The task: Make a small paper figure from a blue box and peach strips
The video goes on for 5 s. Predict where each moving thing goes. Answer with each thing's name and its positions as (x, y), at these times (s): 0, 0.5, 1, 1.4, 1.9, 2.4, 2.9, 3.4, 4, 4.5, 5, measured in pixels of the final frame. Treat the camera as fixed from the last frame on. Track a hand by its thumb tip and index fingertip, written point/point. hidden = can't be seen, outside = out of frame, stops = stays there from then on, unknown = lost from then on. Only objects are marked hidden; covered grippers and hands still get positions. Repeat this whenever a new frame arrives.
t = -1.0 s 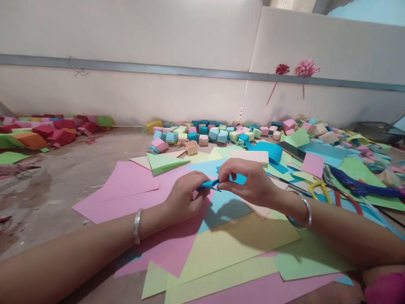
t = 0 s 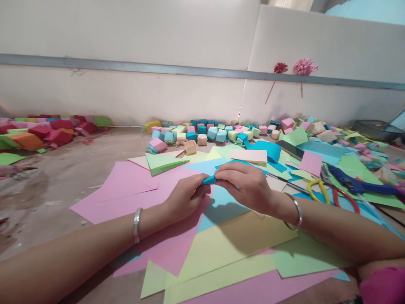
folded blue paper: (209, 180) (206, 175) (208, 181) (209, 184) (211, 187) (209, 188) (208, 186) (209, 183) (209, 188) stops
left hand: (203, 188)/(209, 193) (207, 185)/(208, 194) (214, 189)/(213, 197) (215, 192)/(218, 195) (219, 194)/(221, 201) (219, 195)/(216, 199) (213, 199)/(214, 201) (217, 196)/(216, 196) (210, 187)/(213, 202) (212, 186)/(209, 205) (215, 185)/(213, 201)
right hand: (219, 180)/(215, 182) (214, 182)/(214, 173) (217, 183)/(215, 184) (217, 182)/(217, 186) (217, 177)/(219, 182) (215, 182)/(216, 184) (216, 183)/(213, 186) (220, 179)/(214, 184) (220, 182)/(213, 187) (219, 185)/(214, 192) (215, 180)/(221, 192)

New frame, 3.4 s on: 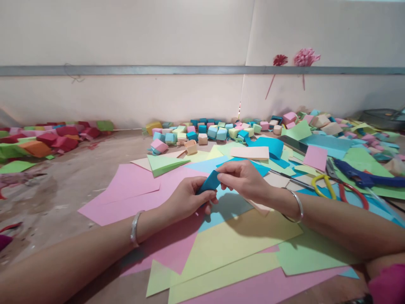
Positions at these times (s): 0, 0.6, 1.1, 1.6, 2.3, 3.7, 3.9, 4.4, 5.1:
folded blue paper: (210, 182) (210, 188) (212, 189) (211, 188) (214, 177) (211, 194) (208, 195) (205, 197) (214, 195)
left hand: (218, 195)/(218, 195) (210, 187)/(214, 201) (213, 186)/(210, 204) (216, 184)/(215, 200) (207, 177)/(206, 178) (193, 221)/(197, 215) (189, 232)/(199, 215) (191, 227)/(199, 215) (191, 221)/(200, 212)
right hand: (220, 178)/(215, 183) (220, 182)/(213, 187) (219, 185)/(214, 191) (215, 179)/(222, 191) (227, 174)/(221, 168) (232, 197)/(232, 206) (227, 181)/(226, 189) (214, 199)/(212, 200) (241, 201)/(240, 207)

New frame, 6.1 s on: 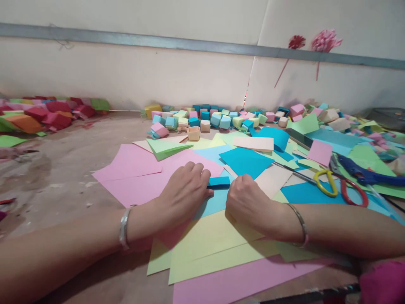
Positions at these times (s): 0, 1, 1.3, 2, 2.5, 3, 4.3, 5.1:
folded blue paper: (216, 182) (211, 173) (210, 169) (212, 172) (211, 172) (212, 174) (200, 191) (200, 186)
left hand: (209, 191)/(202, 187) (201, 173)/(213, 175) (200, 177)/(215, 165) (206, 178)/(208, 165) (207, 178)/(210, 164) (193, 178)/(208, 167) unknown
right hand: (239, 200)/(241, 209) (217, 184)/(220, 179) (222, 173)/(215, 165) (232, 191)/(230, 196) (235, 177)/(224, 171) (239, 177)/(231, 174) (219, 203)/(220, 207) (212, 191)/(217, 193)

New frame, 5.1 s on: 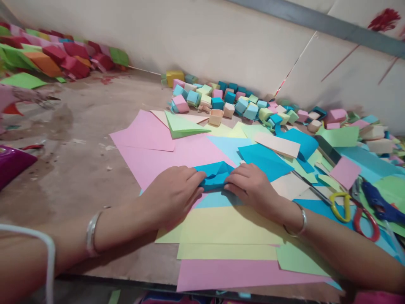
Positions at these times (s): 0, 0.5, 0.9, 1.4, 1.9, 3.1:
folded blue paper: (213, 176) (214, 178) (214, 177) (211, 179) (215, 176) (205, 210)
left hand: (203, 191)/(200, 190) (201, 189)/(198, 185) (206, 191)/(207, 193) (173, 222)/(172, 227) (204, 193)/(203, 180) (204, 209)/(204, 206)
right hand: (224, 184)/(228, 186) (226, 180)/(233, 176) (232, 198)/(231, 200) (252, 197)/(250, 208) (247, 192)/(246, 203) (223, 205)/(224, 208)

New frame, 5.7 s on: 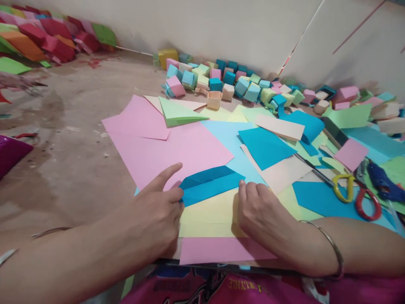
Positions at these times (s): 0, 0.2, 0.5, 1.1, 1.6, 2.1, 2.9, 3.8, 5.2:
folded blue paper: (210, 184) (210, 185) (213, 184) (214, 184) (213, 181) (210, 181) (236, 129) (221, 136) (233, 147)
right hand: (252, 203)/(248, 209) (250, 203)/(247, 207) (250, 198)/(243, 204) (230, 193)/(233, 206) (223, 199)/(223, 203) (216, 194)/(219, 194) (237, 142)/(239, 147) (235, 150)/(228, 150) (245, 143)/(246, 143)

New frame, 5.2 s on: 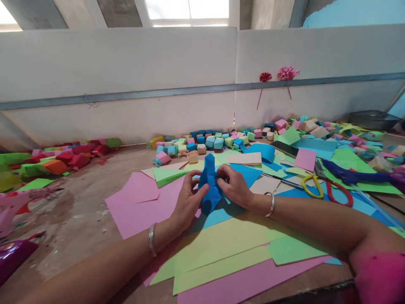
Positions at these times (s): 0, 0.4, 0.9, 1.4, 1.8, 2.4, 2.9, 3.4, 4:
folded blue paper: (210, 185) (210, 186) (212, 194) (211, 195) (210, 196) (216, 199) stops
left hand: (211, 184)/(202, 174) (209, 189)/(205, 176) (211, 184)/(207, 182) (208, 178)/(207, 184) (210, 179)/(208, 184) (212, 185)/(210, 181) stops
right hand: (219, 179)/(220, 178) (219, 180)/(217, 177) (215, 180)/(216, 181) (214, 183)/(215, 173) (212, 184)/(213, 187) (215, 181)/(213, 181) (213, 185)/(211, 184) (214, 181)/(215, 179) (218, 183)/(222, 181)

